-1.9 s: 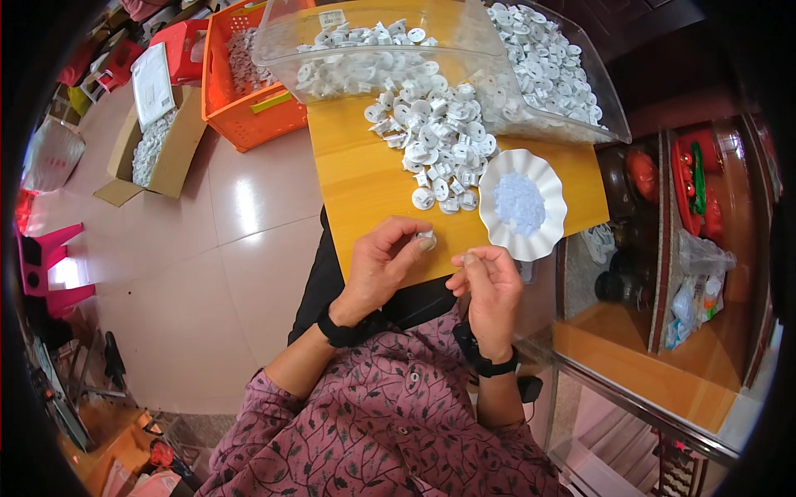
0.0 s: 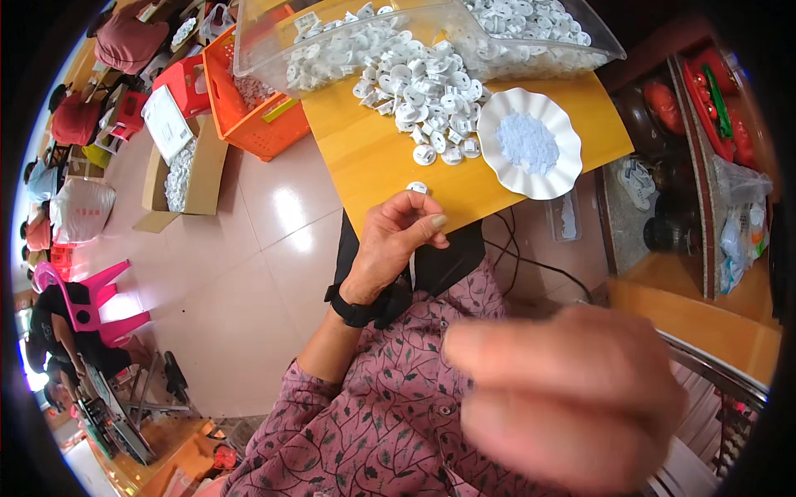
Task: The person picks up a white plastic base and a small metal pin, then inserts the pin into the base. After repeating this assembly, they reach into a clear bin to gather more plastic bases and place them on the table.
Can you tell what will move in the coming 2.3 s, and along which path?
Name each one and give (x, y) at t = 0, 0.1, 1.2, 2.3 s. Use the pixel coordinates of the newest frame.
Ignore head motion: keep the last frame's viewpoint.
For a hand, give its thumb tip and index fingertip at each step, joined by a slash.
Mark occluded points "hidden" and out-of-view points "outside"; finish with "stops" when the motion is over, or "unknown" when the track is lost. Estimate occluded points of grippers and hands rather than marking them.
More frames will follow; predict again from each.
left hand: (437, 219)/(439, 212) (437, 220)/(439, 212) (434, 217)/(436, 211) (418, 216)/(425, 212)
right hand: (491, 402)/(485, 397) (489, 478)/(486, 468) outside (441, 230)/(442, 217)

